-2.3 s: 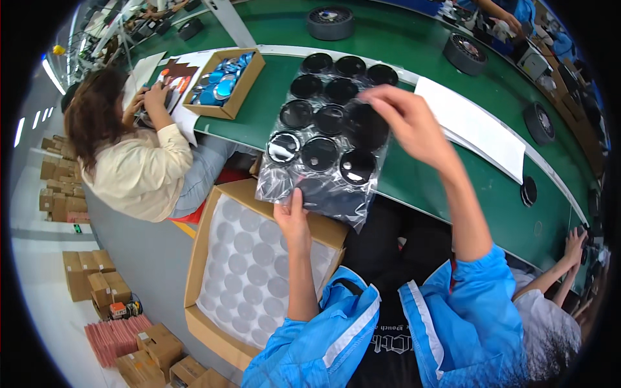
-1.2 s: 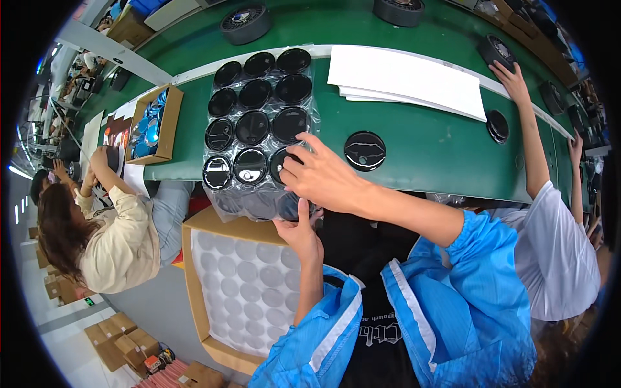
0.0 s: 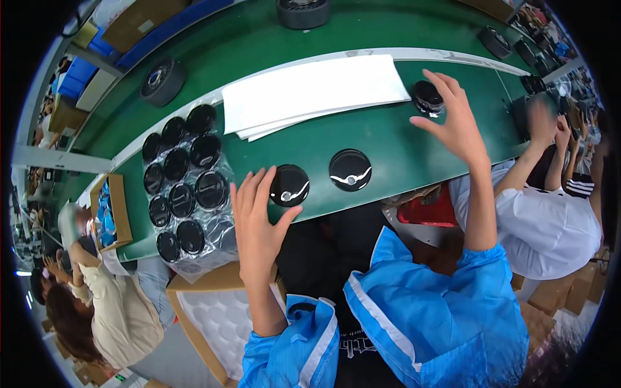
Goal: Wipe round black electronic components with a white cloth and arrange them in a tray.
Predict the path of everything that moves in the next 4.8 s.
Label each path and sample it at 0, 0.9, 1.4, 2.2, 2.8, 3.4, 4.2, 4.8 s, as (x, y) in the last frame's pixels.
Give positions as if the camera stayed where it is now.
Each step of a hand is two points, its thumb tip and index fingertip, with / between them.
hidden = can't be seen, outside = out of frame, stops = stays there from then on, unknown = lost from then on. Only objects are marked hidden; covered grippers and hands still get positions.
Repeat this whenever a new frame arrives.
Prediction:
white film backing sheet: (312, 90) (312, 90) (303, 91) (324, 227) (328, 242) (330, 235) (331, 236) (346, 253)
left hand: (299, 208)/(275, 171) (351, 194)/(342, 157) (347, 207)/(337, 171) (314, 216)/(317, 200) (333, 223)/(336, 214) (342, 219)/(344, 215) (343, 218)/(348, 221) (317, 222)/(320, 223)
right hand: (413, 121)/(419, 75) (336, 109)/(331, 94) (348, 111)/(339, 99) (347, 199)/(333, 179) (361, 222)/(350, 209) (365, 225)/(358, 210) (369, 225)/(360, 214) (379, 177)/(379, 173)

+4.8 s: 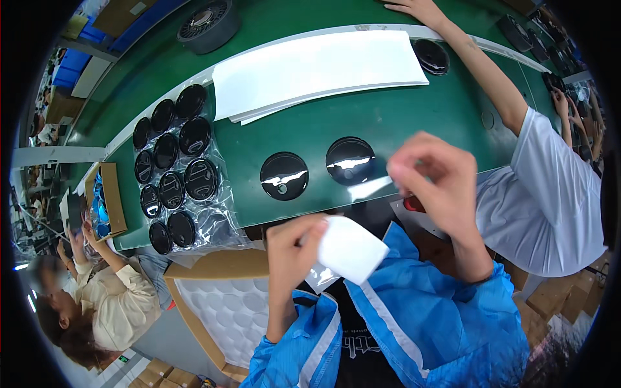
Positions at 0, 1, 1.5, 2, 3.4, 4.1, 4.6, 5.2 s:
glossy black round cover: (350, 161) (350, 161) (350, 161) (350, 161) (350, 161) (350, 161) (340, 163) (329, 166)
white film backing sheet: (347, 250) (352, 252) (351, 242) (320, 246) (309, 246) (309, 246) (310, 246) (332, 251)
clear round protective film: (370, 186) (355, 164) (351, 162) (351, 162) hidden hidden hidden (329, 166)
left hand: (318, 216)/(321, 216) (339, 227)/(338, 223) (337, 222)/(338, 210) (323, 256)/(320, 245) (311, 242)/(297, 246) (314, 240)/(301, 245) (314, 239)/(301, 245) (308, 276)/(305, 274)
right hand: (391, 173)/(391, 169) (369, 144)/(369, 143) (375, 209)/(366, 182) (336, 268)/(318, 247) (309, 156)/(310, 155) (306, 154)/(309, 152) (312, 162)/(306, 143) (337, 186)/(319, 139)

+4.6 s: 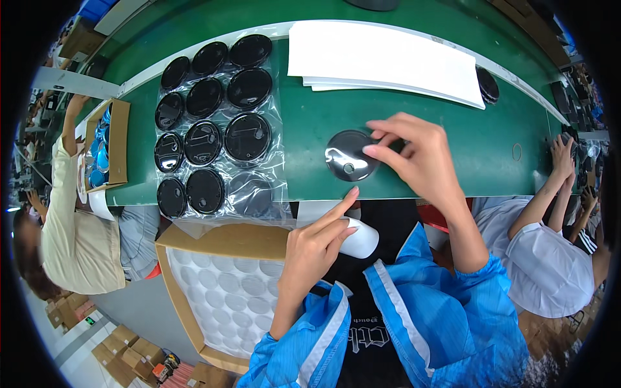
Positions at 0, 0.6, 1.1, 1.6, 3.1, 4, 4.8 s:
glossy black round cover: (401, 159) (394, 157) (342, 147) (335, 161) (497, 87) stops
glossy black round cover: (351, 155) (351, 155) (337, 153) (331, 167) hidden hidden hidden
glossy black round cover: (206, 191) (206, 191) (206, 191) (206, 191) (207, 186) (351, 144) (364, 153)
white film backing sheet: (351, 235) (372, 241) (332, 257) (330, 258) (308, 240) (318, 257) (290, 254)
clear round protective film: hidden (395, 158) (346, 149) hidden hidden hidden hidden
left hand: (353, 228)/(336, 232) (341, 265)/(337, 263) (316, 256)/(315, 250) (318, 241)/(318, 236) (251, 212)/(260, 207) (268, 249)/(272, 230) (236, 224)/(249, 220)
right hand: (376, 149)/(374, 130) (393, 179)/(393, 130) (344, 175)/(336, 137) (345, 182)/(338, 143) (215, 212)/(206, 195) (333, 136)/(328, 128) (362, 178)/(356, 124)

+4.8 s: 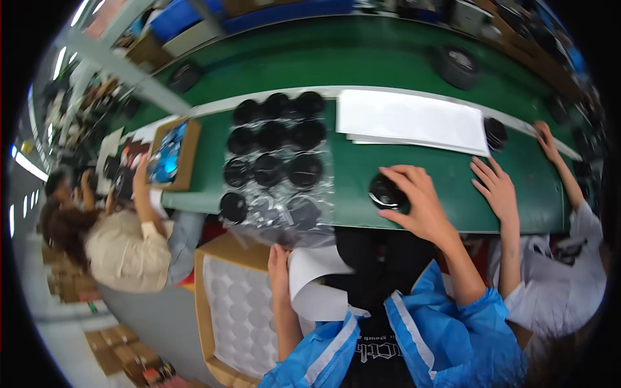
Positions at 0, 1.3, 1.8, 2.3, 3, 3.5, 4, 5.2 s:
glossy black round cover: (233, 207) (431, 177) (431, 192) stops
white film backing sheet: (318, 281) (311, 285) (340, 291) (396, 237) (398, 233) (389, 270) (392, 261) (399, 257)
left hand: (275, 248)/(287, 246) (292, 271)/(289, 257) (329, 287)/(322, 259) (380, 260)/(342, 221) (390, 284)/(390, 268) (384, 270)/(386, 263) (367, 231)/(370, 233) (389, 253)/(377, 255)
right hand: (386, 214)/(384, 170) (441, 173)/(436, 176) (423, 213)/(435, 177) (420, 264)/(437, 211) (416, 275)/(417, 256) (412, 273)/(407, 258) (433, 272)/(432, 266) (443, 188)/(444, 191)

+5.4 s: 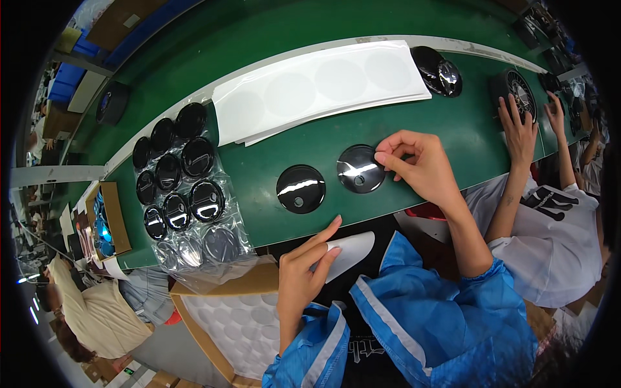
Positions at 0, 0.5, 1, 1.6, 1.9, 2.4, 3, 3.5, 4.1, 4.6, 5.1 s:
glossy black round cover: (301, 188) (301, 188) (301, 188) (301, 188) (301, 188) (301, 188) (301, 188) (301, 188) (301, 188) (301, 189) (325, 207)
glossy black round cover: (361, 169) (361, 169) (361, 169) (361, 169) (361, 169) hidden hidden (358, 173) (305, 186) (299, 190) (329, 207)
white film backing sheet: (349, 252) (348, 265) (326, 275) (330, 271) (321, 261) (331, 254) (333, 254) (334, 260) (312, 254) (308, 251) hidden
clear round protective film: (361, 169) (358, 169) (358, 169) (358, 169) (358, 169) hidden hidden (359, 173) (306, 183) (300, 187) hidden
clear round protective film: hidden hidden hidden hidden (311, 210) (299, 189) (302, 188) (291, 198) (291, 198) hidden hidden
left hand: (335, 249)/(322, 255) (323, 252)/(331, 244) (326, 291)/(328, 282) (310, 260)/(318, 253) (299, 252)/(300, 250) (320, 253)/(310, 260) (320, 254)/(310, 262) (314, 261)/(313, 256) (289, 255)/(287, 243) (288, 252)/(288, 245) (202, 242)/(190, 240)
right hand: (381, 156)/(382, 150) (363, 273)/(375, 217) (346, 297)/(337, 285) (351, 275)/(340, 270) (342, 203)/(339, 195) (321, 169)/(322, 167) (321, 169)/(322, 165) (361, 183)/(352, 159) (310, 202)/(295, 158) (306, 200)/(289, 167) (348, 215)/(327, 180)

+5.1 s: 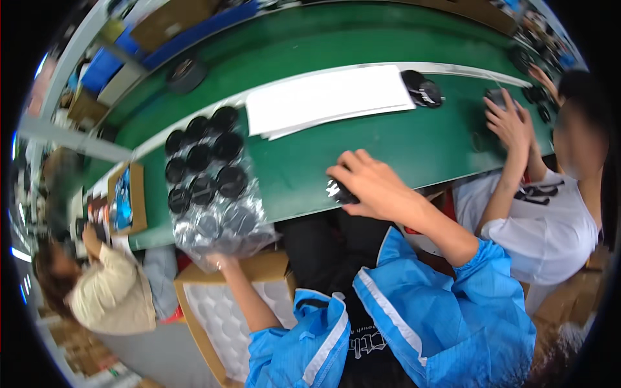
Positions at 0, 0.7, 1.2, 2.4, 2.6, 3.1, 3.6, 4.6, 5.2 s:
glossy black round cover: (340, 191) (441, 99) (425, 87) hidden hidden hidden hidden hidden hidden
glossy black round cover: (343, 186) (443, 95) (425, 83) (431, 80) stops
glossy black round cover: (231, 181) (231, 181) (231, 181) (331, 143) (339, 167) (326, 167) (325, 166) stops
glossy black round cover: (203, 190) (203, 190) (203, 190) (203, 190) (203, 190) (203, 190) (215, 182) (369, 158) (366, 159)
left hand: (216, 234)/(204, 230) (272, 252)/(262, 243) (307, 267)/(306, 253) (238, 209)/(220, 196) (240, 204)/(218, 189) (255, 216)/(237, 202) (265, 217)/(251, 204) (248, 187)/(228, 172) (234, 195)/(225, 182)
right hand: (358, 200)/(343, 166) (438, 111)/(441, 82) (428, 99)/(414, 64) (335, 131)/(335, 132) (353, 167)/(354, 148) (323, 188)/(318, 144) (227, 193)/(216, 181) (373, 181)/(371, 142) (346, 114)/(351, 109)

